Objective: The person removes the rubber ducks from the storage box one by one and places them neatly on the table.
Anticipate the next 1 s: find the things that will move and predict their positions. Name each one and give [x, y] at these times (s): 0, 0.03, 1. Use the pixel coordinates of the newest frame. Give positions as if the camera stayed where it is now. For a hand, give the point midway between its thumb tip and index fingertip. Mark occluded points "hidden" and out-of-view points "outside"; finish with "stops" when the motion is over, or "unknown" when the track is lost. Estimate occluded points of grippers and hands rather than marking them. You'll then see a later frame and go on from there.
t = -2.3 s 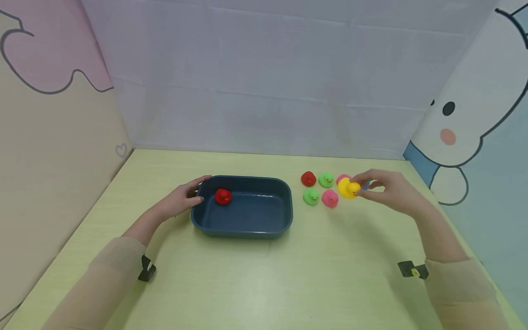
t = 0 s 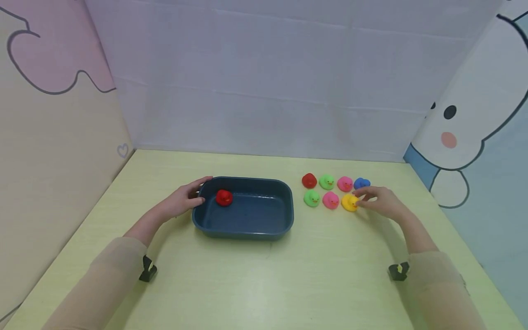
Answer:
right hand: [353, 200] [353, 199] [348, 188]

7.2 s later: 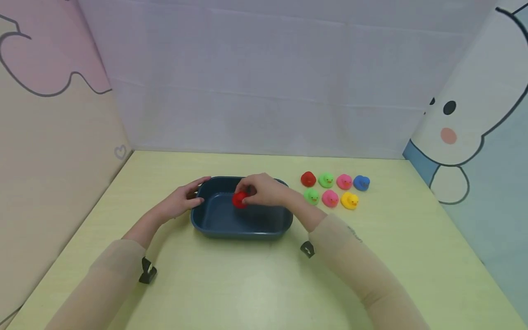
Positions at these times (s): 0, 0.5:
red rubber duck: [240, 200] [250, 196]
right hand: [238, 199] [249, 195]

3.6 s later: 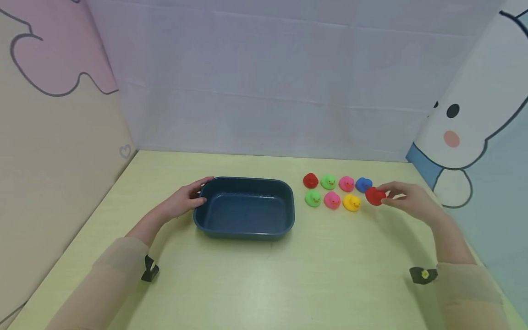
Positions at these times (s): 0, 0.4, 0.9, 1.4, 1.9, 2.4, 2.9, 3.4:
red rubber duck: [375, 196] [373, 201] [371, 205] stops
left hand: [210, 189] [211, 188] [211, 188] [208, 173] [219, 179] [247, 214] unknown
right hand: [377, 196] [375, 200] [372, 203] [379, 179] [367, 173] [328, 212] [317, 233] unknown

